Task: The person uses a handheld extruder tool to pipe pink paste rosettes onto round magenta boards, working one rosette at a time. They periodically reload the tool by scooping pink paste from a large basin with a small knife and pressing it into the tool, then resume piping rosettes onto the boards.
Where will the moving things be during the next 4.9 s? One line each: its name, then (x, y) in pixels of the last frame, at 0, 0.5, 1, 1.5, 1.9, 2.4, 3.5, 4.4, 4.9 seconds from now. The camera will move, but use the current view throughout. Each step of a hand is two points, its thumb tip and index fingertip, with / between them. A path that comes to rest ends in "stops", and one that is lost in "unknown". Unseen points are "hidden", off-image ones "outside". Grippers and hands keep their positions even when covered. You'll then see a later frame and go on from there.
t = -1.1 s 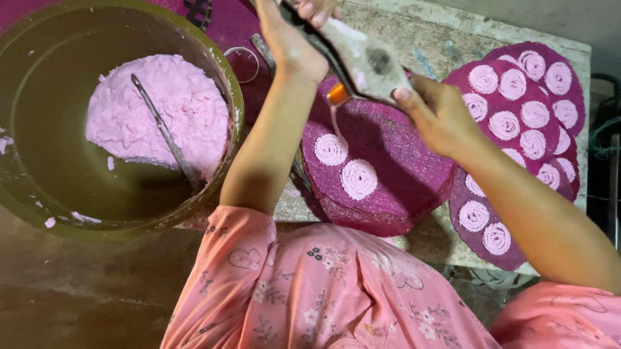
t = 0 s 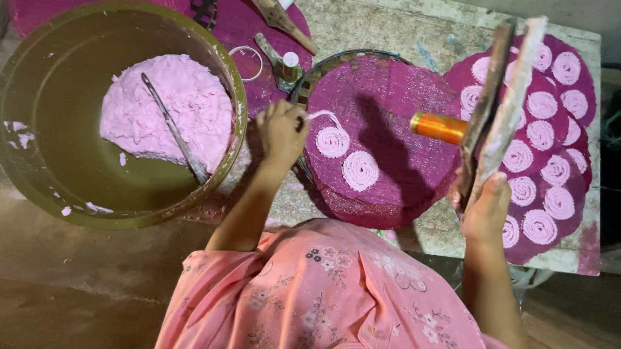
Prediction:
wooden extruder press with orange barrel and white plunger: (488, 126) (496, 142) (497, 147) (499, 150) (500, 152) (492, 146) (161, 255) (120, 128) (96, 152)
left hand: (310, 119)/(305, 117) (312, 153)/(307, 151) (315, 166)/(313, 160) (314, 163)/(306, 150) (309, 160)/(307, 149) (209, 113)/(200, 109) (137, 240)/(154, 232) (134, 159)/(139, 146) (109, 182)/(110, 164)
right hand: (507, 179)/(462, 173) (512, 195)/(470, 188) (508, 200)/(469, 188) (509, 202)/(471, 189) (510, 203)/(474, 189) (502, 194)/(468, 184) (169, 270)/(189, 248) (201, 139)/(194, 126) (225, 99)/(220, 86)

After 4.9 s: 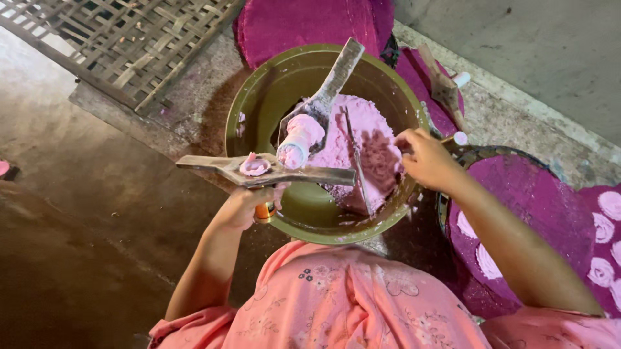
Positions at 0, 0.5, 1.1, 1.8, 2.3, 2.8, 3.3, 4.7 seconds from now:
wooden extruder press with orange barrel and white plunger: (277, 163) (278, 167) (278, 165) (264, 140) (301, 149) (305, 126) (301, 117) (273, 150)
small narrow knife: (357, 160) (407, 168) (420, 163) (374, 157) (397, 141) (356, 143) (346, 167) (399, 213)
left hand: (277, 193)/(280, 176) (276, 197)/(279, 172) (274, 193)/(276, 173) (270, 177)/(271, 152) (312, 171)/(314, 147) (312, 147)/(310, 113) (298, 133)/(280, 84) (288, 157)/(277, 140)
right hand: (389, 155)/(388, 142) (416, 168)/(412, 165) (441, 184)/(442, 170) (402, 170)/(377, 147) (417, 164)/(399, 147) (384, 164)/(376, 140) (372, 181)/(359, 161) (428, 222)/(413, 216)

